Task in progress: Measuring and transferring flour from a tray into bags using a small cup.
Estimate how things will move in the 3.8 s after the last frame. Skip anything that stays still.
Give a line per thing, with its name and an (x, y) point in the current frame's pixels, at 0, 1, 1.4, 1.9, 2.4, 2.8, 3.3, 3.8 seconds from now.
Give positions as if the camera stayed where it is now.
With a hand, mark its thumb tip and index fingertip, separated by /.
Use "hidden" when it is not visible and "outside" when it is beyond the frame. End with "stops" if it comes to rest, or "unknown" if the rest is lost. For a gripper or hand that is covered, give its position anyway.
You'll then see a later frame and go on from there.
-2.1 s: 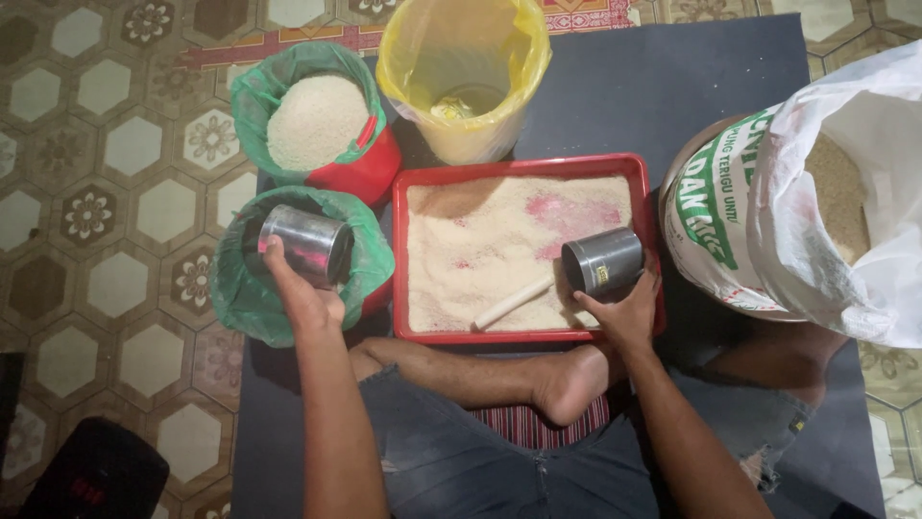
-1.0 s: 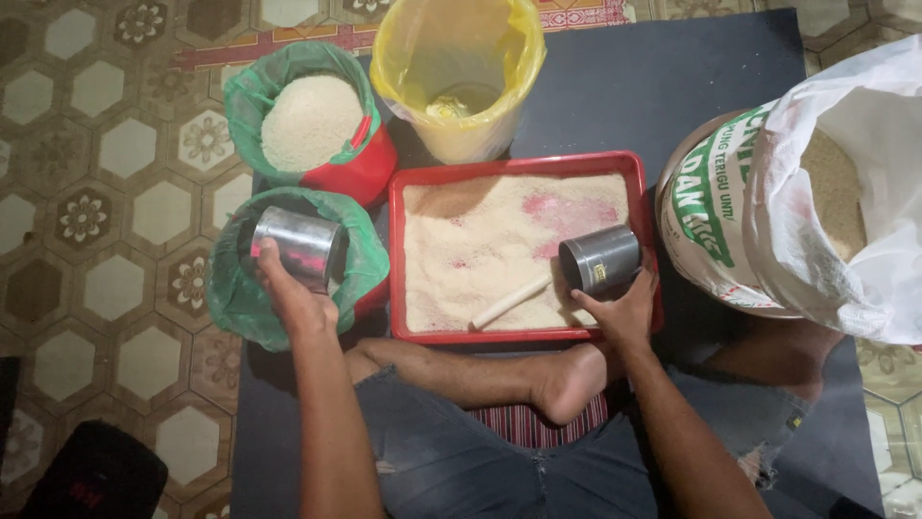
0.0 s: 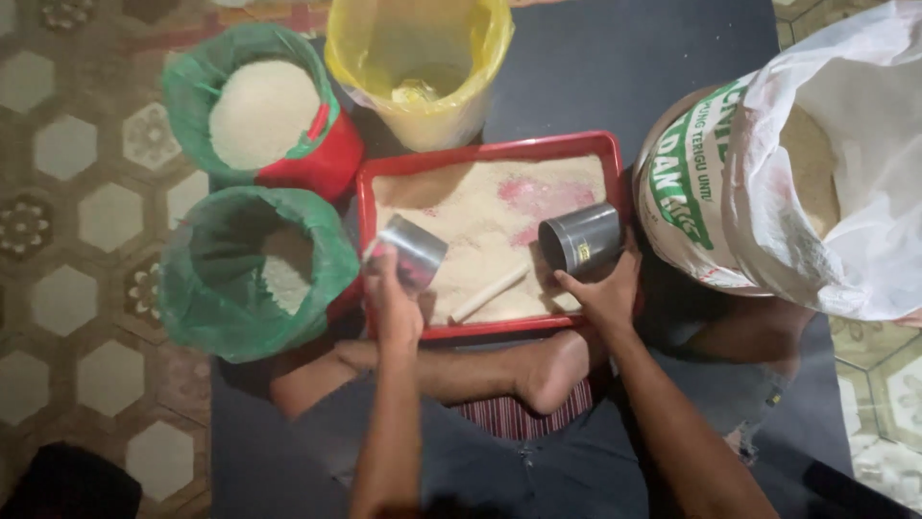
small shiny steel cup: (409, 252) (450, 259) (450, 259) (474, 261) (493, 272) (451, 258) (491, 278) (436, 232)
large dark metal cup: (581, 239) (580, 211) (585, 204) (569, 215) (586, 223) (571, 196) (542, 223) (583, 202)
white leveling stick: (490, 293) (536, 290) (560, 293) (552, 296) stops
left hand: (388, 242)/(386, 244) (526, 312)/(520, 292) (539, 300)/(522, 270) (484, 284)/(457, 234) (508, 294)/(463, 251) (470, 272)/(421, 242) (504, 280)/(459, 258) (456, 240)/(402, 214)
right hand: (554, 284)/(622, 234) (550, 258)/(626, 196) (553, 245)/(629, 188) (543, 258)/(607, 199) (551, 254)/(628, 216) (536, 233)/(612, 192) (527, 269)/(580, 205) (557, 237)/(629, 194)

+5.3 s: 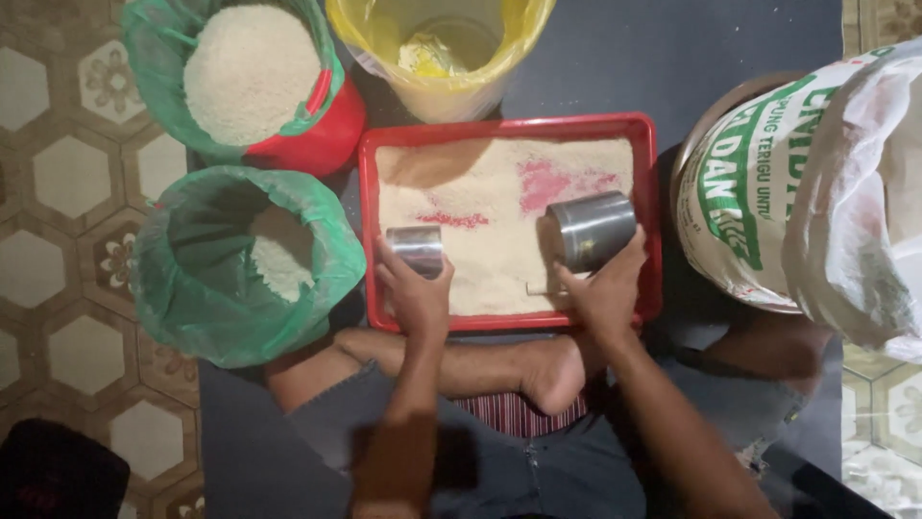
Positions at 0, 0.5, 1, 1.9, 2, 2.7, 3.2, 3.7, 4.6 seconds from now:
small shiny steel cup: (415, 249) (481, 242) (424, 281) (445, 226) (424, 216) (490, 217) (434, 240) (498, 231) (514, 243)
large dark metal cup: (591, 231) (553, 239) (584, 247) (595, 228) (604, 215) (555, 214) (584, 229) (603, 231) (607, 218)
left hand: (449, 263)/(383, 238) (514, 255)/(449, 230) (460, 292)/(396, 267) (474, 230)/(412, 220) (458, 221)/(392, 206) (523, 223)/(463, 205) (475, 259)/(411, 227) (527, 266)/(512, 243) (525, 298)/(485, 257)
right hand: (554, 271)/(639, 225) (521, 273)/(596, 229) (545, 290)/(623, 240) (576, 246)/(639, 230) (574, 235)/(649, 215) (523, 242)/(595, 201) (599, 247)/(613, 241) (620, 258)/(628, 243) (583, 269)/(666, 208)

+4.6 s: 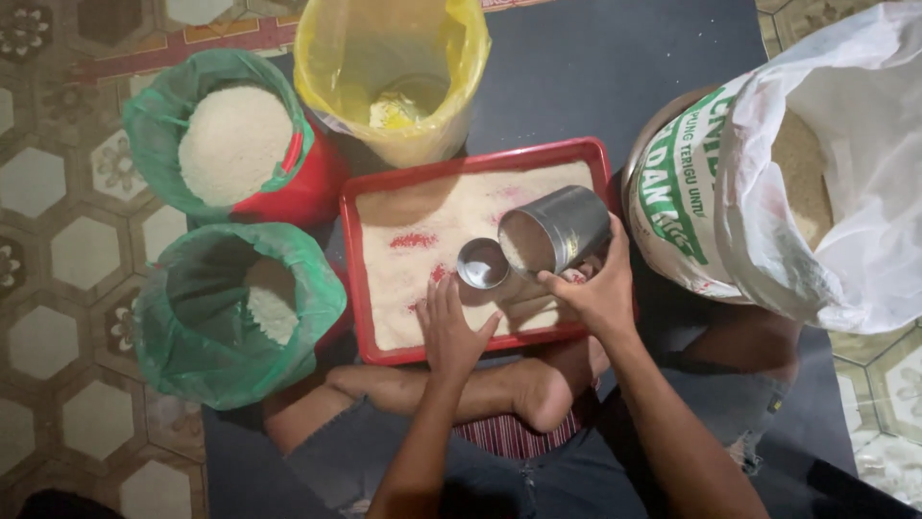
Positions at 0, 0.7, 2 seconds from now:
large dark metal cup: (555, 232) (537, 231) (524, 227)
white leveling stick: (536, 293) (517, 299) (525, 294)
left hand: (500, 318)/(458, 282) (504, 331)/(497, 327) (505, 318)/(503, 281)
right hand: (539, 282)/(608, 217) (521, 287)/(588, 205) (522, 285)/(573, 202)

